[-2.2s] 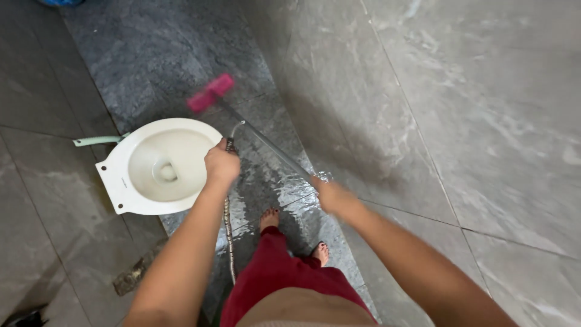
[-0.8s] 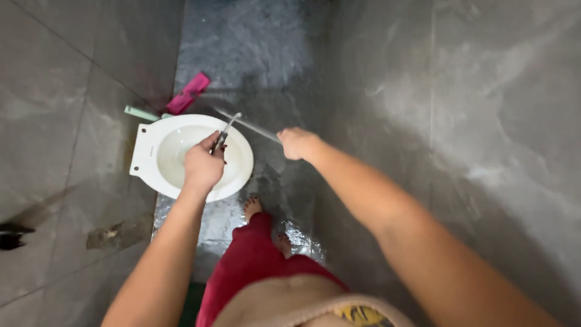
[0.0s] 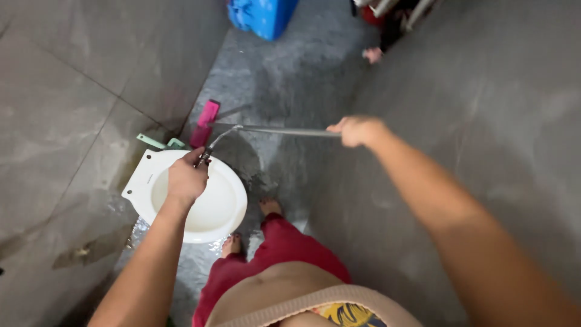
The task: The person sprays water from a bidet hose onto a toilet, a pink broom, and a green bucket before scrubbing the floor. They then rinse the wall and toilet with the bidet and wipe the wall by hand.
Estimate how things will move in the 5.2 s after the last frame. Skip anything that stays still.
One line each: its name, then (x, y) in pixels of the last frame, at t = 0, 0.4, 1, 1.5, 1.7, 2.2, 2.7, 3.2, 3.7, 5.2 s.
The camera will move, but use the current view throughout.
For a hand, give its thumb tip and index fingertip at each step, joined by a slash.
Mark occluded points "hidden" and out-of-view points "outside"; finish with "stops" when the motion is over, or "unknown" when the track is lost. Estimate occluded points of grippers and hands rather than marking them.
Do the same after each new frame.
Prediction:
pink broom with metal handle: (205, 124) (209, 126) (205, 117) (198, 114) (205, 118) (225, 90) (260, 54) (258, 58) (248, 54) (226, 103)
metal bidet hose: (203, 158) (198, 155) (155, 179) (177, 149) (158, 144) (141, 161) (177, 171) (173, 159) (174, 152) (109, 54)
left hand: (203, 164)/(202, 150) (201, 160)/(198, 149) (158, 179)/(152, 176) (184, 150)/(178, 140) (164, 144)/(158, 134) (145, 162)/(137, 149) (183, 175)/(177, 162) (179, 163)/(174, 150) (179, 153)/(174, 142) (114, 59)/(105, 46)
right hand: (349, 139)/(328, 131) (358, 111)/(335, 104) (347, 125)/(332, 117) (275, 140)/(252, 134) (226, 160)/(234, 149) (169, 127)/(168, 127) (216, 125)/(212, 128) (219, 152)/(216, 153) (215, 121)/(212, 122) outside

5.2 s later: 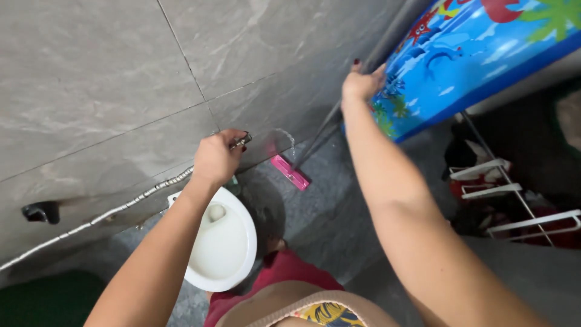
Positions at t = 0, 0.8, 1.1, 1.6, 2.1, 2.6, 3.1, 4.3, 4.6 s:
metal bidet hose: (240, 142) (207, 252) (182, 292) (192, 291) (219, 266) (195, 264) (172, 287) (152, 290) (153, 290)
left hand: (239, 147)/(241, 135) (193, 216)/(193, 206) (207, 238)/(214, 223) (210, 240)/(209, 225) (190, 270)/(204, 268) (180, 291)/(191, 283) (158, 312)/(165, 308) (129, 319)/(136, 313) (128, 322)/(136, 314)
right hand: (359, 59)/(387, 63) (208, 230)/(198, 238) (180, 272)/(175, 271) (193, 280)/(190, 278) (221, 246)/(219, 247) (200, 240)/(198, 241) (175, 263)/(177, 253) (166, 258)/(168, 245) (167, 256)/(168, 246)

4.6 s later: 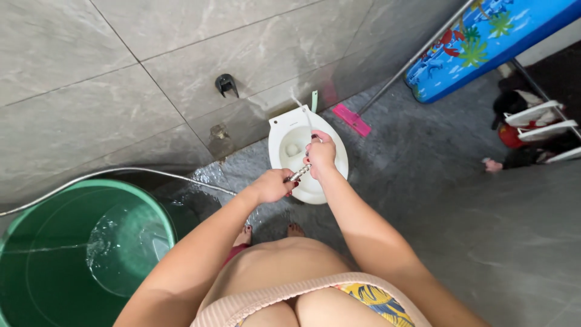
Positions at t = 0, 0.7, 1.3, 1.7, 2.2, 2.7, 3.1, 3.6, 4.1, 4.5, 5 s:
metal bidet hose: (306, 164) (313, 154) (316, 144) (322, 129) (324, 115) (292, 100) (265, 98) (275, 37) (280, 13) (270, 42) (269, 50)
left hand: (295, 184)/(293, 183) (311, 174)/(304, 176) (317, 161)/(310, 165) (314, 147)/(311, 149) (312, 137)/(311, 136) (292, 122)/(296, 115) (265, 120)/(266, 110) (178, 5)/outside outside (186, 18)/outside (185, 15)/outside
right hand: (314, 138)/(311, 132) (315, 129)/(311, 116) (319, 109)/(314, 98) (338, 94)/(339, 79) (339, 77)/(343, 60) (293, 54)/(286, 33) (261, 35)/(254, 13) (272, 36)/(263, 13) (278, 18)/(269, 0) (266, 46)/(258, 27) (265, 50)/(259, 35)

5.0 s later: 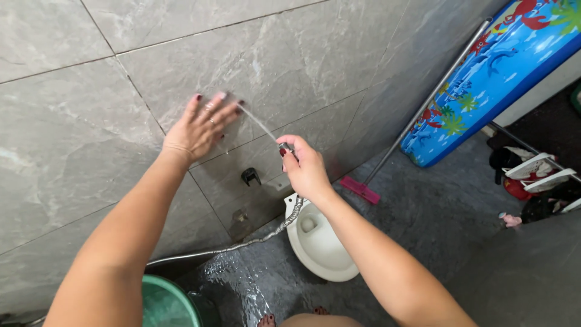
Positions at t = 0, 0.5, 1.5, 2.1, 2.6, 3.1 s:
metal bidet hose: (288, 151) (285, 150) (282, 147) (277, 150) (278, 145) (281, 149)
left hand: (221, 132)/(236, 105) (221, 112)/(220, 79) (229, 147)/(231, 116) (226, 129)/(229, 98) (232, 123)/(232, 92) (231, 132)/(230, 100)

